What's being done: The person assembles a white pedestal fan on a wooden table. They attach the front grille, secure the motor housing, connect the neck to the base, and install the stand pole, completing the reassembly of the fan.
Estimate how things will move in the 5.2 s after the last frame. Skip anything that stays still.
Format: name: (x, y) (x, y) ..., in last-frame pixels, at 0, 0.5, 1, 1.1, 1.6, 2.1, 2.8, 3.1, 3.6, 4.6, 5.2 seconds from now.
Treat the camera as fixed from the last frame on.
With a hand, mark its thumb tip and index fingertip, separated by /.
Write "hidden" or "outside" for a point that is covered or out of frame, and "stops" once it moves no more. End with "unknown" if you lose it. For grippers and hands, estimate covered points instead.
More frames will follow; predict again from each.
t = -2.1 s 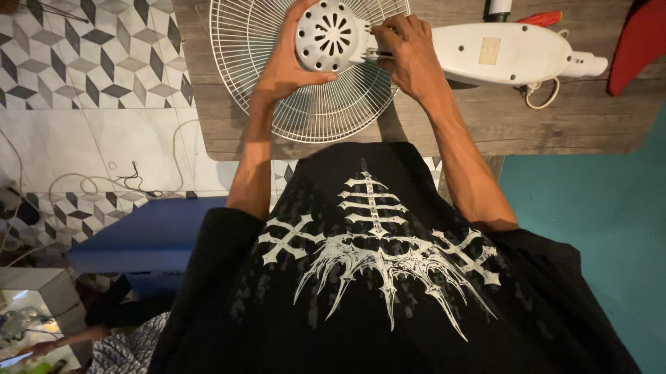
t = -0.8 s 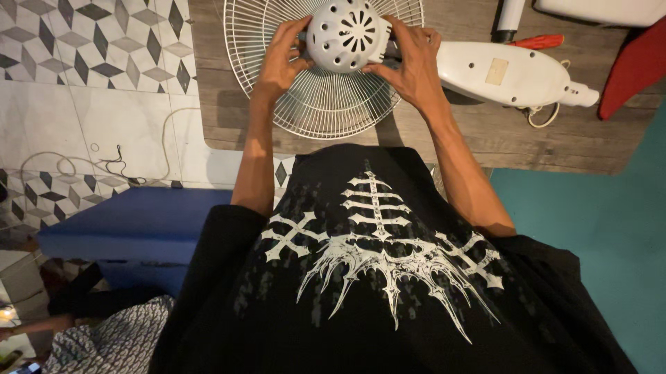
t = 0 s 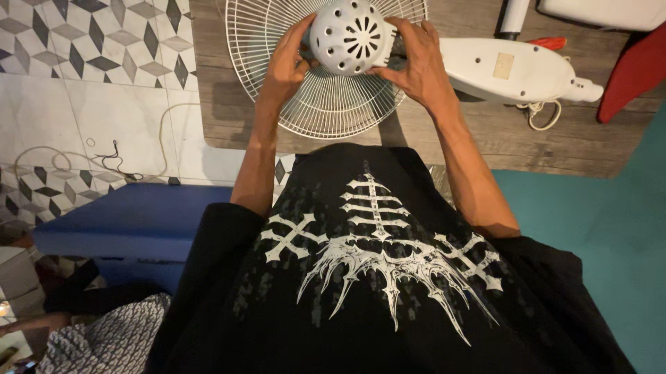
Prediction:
white fan head with wire grille, motor housing and neck: (351, 41) (353, 43) (353, 41) (353, 41) (355, 42) (362, 31) (360, 52) (367, 60) (374, 67) (372, 57) (364, 71)
left hand: (307, 60)/(311, 12) (317, 67)/(312, 16) (316, 71)/(317, 11) (325, 78)/(316, 6) (349, 60)/(337, 3) (348, 37)/outside (349, 85)/(341, 24) (363, 82)/(363, 22) (378, 101)/(387, 41) (362, 68)/(358, 4) (343, 40)/(345, 35)
right hand: (369, 74)/(388, 22) (371, 77)/(390, 27) (375, 75)/(391, 31) (374, 75)/(391, 32) (370, 75)/(391, 31) (382, 73)/(415, 5) (373, 86)/(391, 40) (372, 101)/(403, 56) (409, 83)/(419, 35) (393, 91)/(403, 54) (391, 112)/(402, 67)

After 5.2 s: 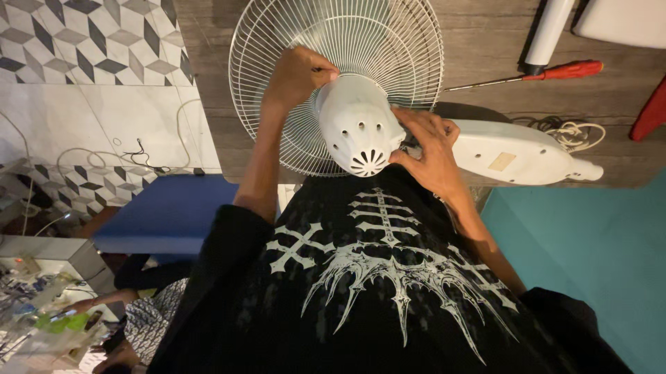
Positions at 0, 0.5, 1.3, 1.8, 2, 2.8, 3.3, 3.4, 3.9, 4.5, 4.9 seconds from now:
left hand: (335, 75)/(336, 69) (332, 79)/(339, 73) (329, 76)/(339, 67) (315, 95)/(321, 81) (317, 96)/(319, 84) (318, 99)/(320, 92) (332, 111)/(355, 101) (324, 112)/(353, 100) (325, 111)/(353, 104) (321, 115)/(353, 102) (317, 111)/(350, 98)
right hand: (384, 161)/(395, 111) (383, 157)/(394, 114) (389, 147)/(398, 108) (390, 146)/(396, 105) (394, 147)/(398, 107) (389, 147)/(397, 104) (378, 162)/(390, 111) (380, 161)/(389, 112) (386, 102)/(384, 89) (395, 111)/(373, 93) (372, 163)/(382, 80)

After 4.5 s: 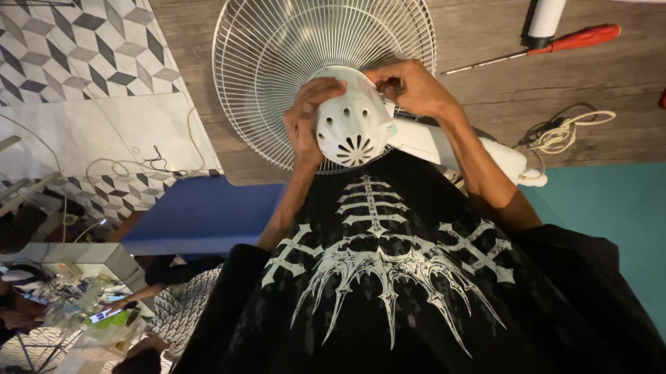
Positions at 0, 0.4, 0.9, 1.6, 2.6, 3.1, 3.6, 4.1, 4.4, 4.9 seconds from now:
white fan head with wire grille, motor housing and neck: (349, 107) (350, 105) (350, 106) (354, 99) (358, 82) (366, 76) (375, 76) (377, 81) (380, 82) (372, 74)
left hand: (308, 106)/(340, 90) (304, 102)/(337, 86) (305, 100)/(337, 88) (314, 88)/(317, 73) (316, 95)/(319, 88) (323, 83)/(328, 82) (334, 88)/(345, 83) (331, 78)/(375, 68) (337, 77)/(368, 63) (324, 71)/(366, 58)
right hand: (389, 95)/(365, 78) (369, 151)/(372, 64) (366, 139)/(364, 71) (349, 61)/(337, 63) (318, 66)/(342, 39) (320, 67)/(342, 31) (329, 56)/(373, 22) (332, 67)/(375, 43) (335, 65)/(387, 16) (338, 46)/(368, 57)

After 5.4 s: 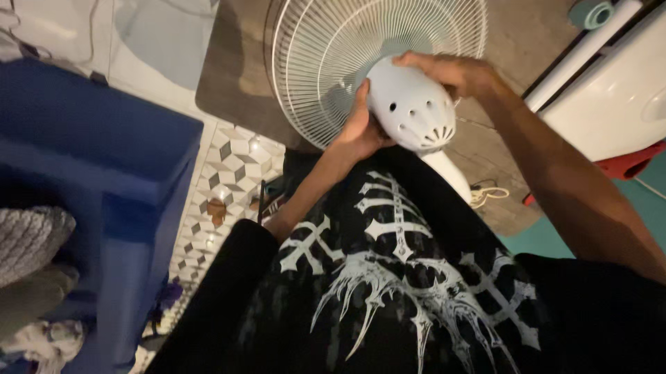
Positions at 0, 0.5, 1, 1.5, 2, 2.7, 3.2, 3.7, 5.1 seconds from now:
white fan head with wire grille, motor housing and neck: (407, 98) (420, 79) (428, 79) (417, 65) (421, 63) (417, 60) (422, 54) (398, 47) (420, 59)
left hand: (365, 81)/(395, 96) (375, 74)/(404, 85) (384, 66)/(408, 71) (384, 78)/(397, 74) (384, 76)/(395, 81) (371, 43)/(371, 56) (385, 68)/(382, 65) (383, 74)/(386, 72) (397, 88)/(389, 2)
right hand: (396, 60)/(405, 69) (380, 64)/(430, 13) (390, 54)/(420, 41) (384, 62)/(421, 39) (379, 49)/(422, 22) (426, 89)/(446, 38) (430, 52)/(426, 39) unknown

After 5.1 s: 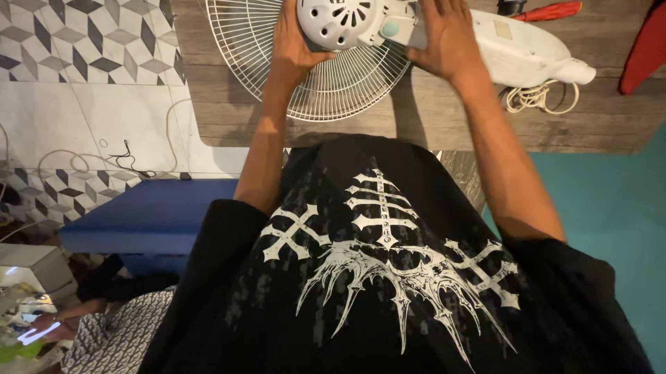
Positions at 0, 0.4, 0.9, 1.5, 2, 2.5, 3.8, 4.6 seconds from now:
white fan head with wire grille, motor housing and neck: (343, 21) (351, 23) (351, 20) (342, 3) outside outside outside outside
left hand: (343, 59)/outside (343, 56)/outside (347, 57)/outside (342, 49)/outside (345, 37)/(318, 5) (366, 11)/outside (364, 15)/outside outside
right hand: (407, 52)/outside (358, 55)/(403, 2) (360, 55)/outside (342, 63)/outside outside outside outside outside

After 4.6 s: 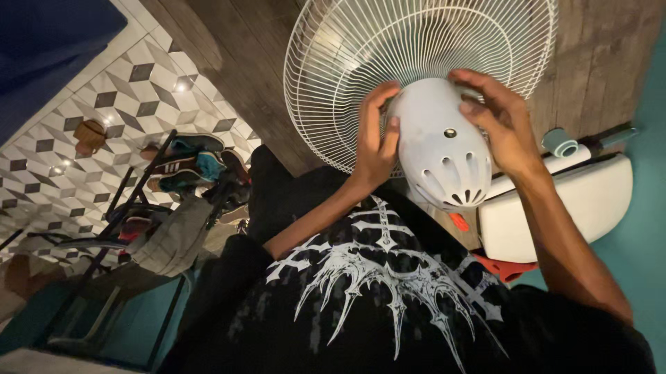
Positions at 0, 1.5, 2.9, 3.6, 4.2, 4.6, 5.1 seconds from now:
white fan head with wire grille, motor housing and neck: (439, 129) (420, 134) (412, 131) (421, 116) (425, 115) (437, 125) (451, 136)
left hand: (395, 115)/(396, 88) (407, 97)/(416, 120) (412, 96)/(414, 116) (402, 79)/(418, 102) (385, 81)/(393, 114) (403, 86)/(387, 90) (472, 87)/(470, 93)
right hand: (462, 105)/(453, 76) (430, 101)/(414, 123) (424, 99)/(403, 116) (393, 166)/(418, 117) (421, 156)/(473, 116) (513, 169)/(497, 134) (506, 147)/(476, 111)

